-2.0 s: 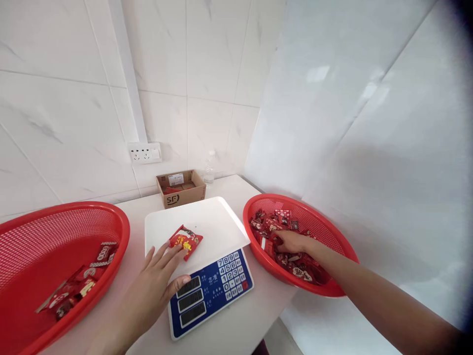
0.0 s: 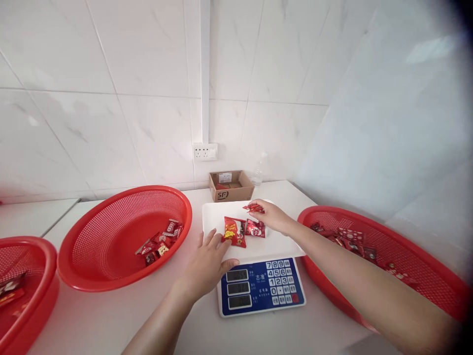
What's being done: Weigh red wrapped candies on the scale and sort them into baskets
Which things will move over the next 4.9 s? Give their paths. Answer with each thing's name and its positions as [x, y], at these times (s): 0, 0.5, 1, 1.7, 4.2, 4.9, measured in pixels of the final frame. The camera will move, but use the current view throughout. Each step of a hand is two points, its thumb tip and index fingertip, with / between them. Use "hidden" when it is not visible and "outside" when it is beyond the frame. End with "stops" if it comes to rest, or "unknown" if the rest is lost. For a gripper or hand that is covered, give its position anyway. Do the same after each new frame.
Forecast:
red and yellow snack packet: [235, 232] [222, 227] stops
bunch of small red candies: [253, 208] [249, 218] [242, 217] [236, 222] stops
left hand: [237, 259]/[233, 242] [230, 251]/[225, 243] [227, 250]/[223, 239] [227, 249]/[223, 234] [217, 232]/[214, 222] [214, 232]/[214, 223]
right hand: [250, 212]/[247, 208] [252, 222]/[240, 215] [241, 217]/[236, 211] [240, 233]/[231, 223] unknown

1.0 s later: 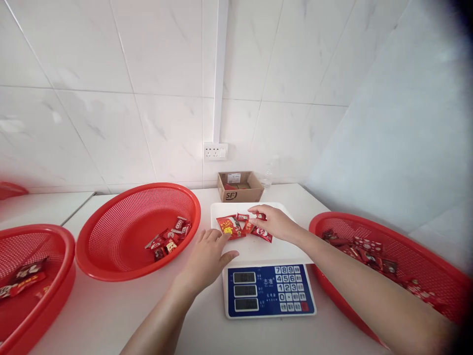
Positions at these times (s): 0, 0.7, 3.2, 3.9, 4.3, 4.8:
red candy with white edge: hidden hidden hidden [409, 262] [350, 250] [267, 234]
left hand: [236, 251]/[232, 239] [236, 250]/[232, 234] [227, 232]/[224, 222] [224, 232]/[224, 223] stops
right hand: [250, 218]/[246, 212] [249, 235]/[240, 224] unknown

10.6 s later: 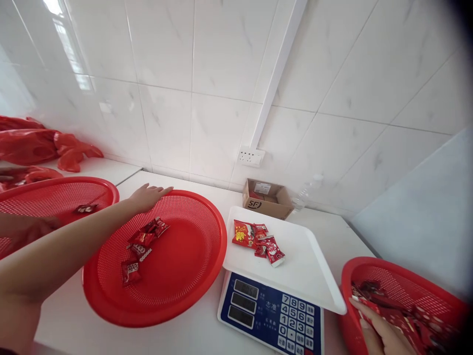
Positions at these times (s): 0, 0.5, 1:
red and yellow snack packet: [243, 234] [243, 234] [241, 224]
red plastic basket: [155, 256] [161, 240] [161, 240]
left hand: [149, 199]/[172, 187] [248, 227]/[249, 206] [280, 262]/[272, 244]

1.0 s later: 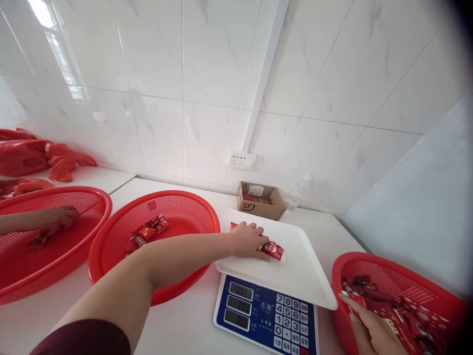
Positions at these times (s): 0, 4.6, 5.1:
red candy with white edge: [353, 300] hidden [280, 259]
red plastic basket: [154, 245] [107, 187] [106, 187]
left hand: [272, 262]/[265, 244] [145, 198]/[139, 196] [148, 196]/[136, 193]

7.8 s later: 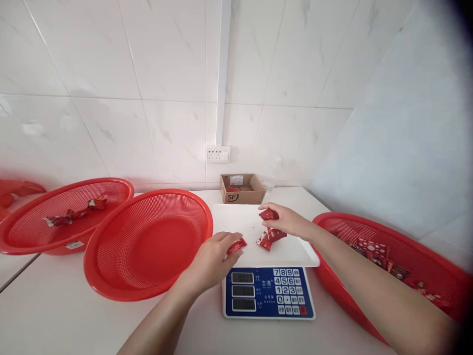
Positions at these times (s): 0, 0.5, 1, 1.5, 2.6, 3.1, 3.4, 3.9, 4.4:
narrow red wrapped candy: [236, 247] [235, 241] [238, 238] stops
square red and white packet: [269, 215] [253, 234] [257, 230] [261, 226] [256, 240] stops
red, white and orange candy: hidden hidden hidden hidden hidden [343, 231] [278, 205] [261, 223] [261, 223]
left hand: [240, 249]/[244, 238] [247, 265]/[243, 252] [254, 273]/[251, 252] [253, 276]/[249, 253] [258, 275]/[257, 254] [258, 277]/[258, 254] [259, 279]/[258, 255] [243, 260]/[241, 240] [239, 253]/[237, 235]
right hand: [264, 222]/[259, 211] [261, 227]/[255, 219] [274, 247]/[266, 234] [264, 226]/[257, 220] [354, 261]/[344, 245] [338, 231]/[334, 219] [279, 215]/[274, 203] [331, 240]/[321, 227] unknown

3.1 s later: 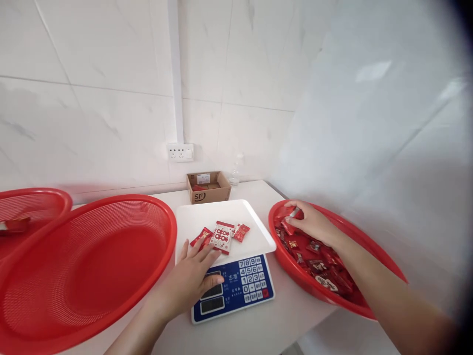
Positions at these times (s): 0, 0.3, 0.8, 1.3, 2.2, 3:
red, white and orange candy: [290, 217] [240, 202] [225, 221] stops
red candy with white lettering: hidden hidden hidden hidden [286, 219] [280, 231]
left hand: [222, 276]/[223, 253] [222, 280]/[222, 254] [206, 263]/[206, 242] [203, 257]/[202, 238] [203, 255]/[202, 239] [200, 255]/[202, 239]
right hand: [286, 218]/[284, 208] [240, 211]/[236, 200] [283, 226]/[276, 216] unknown

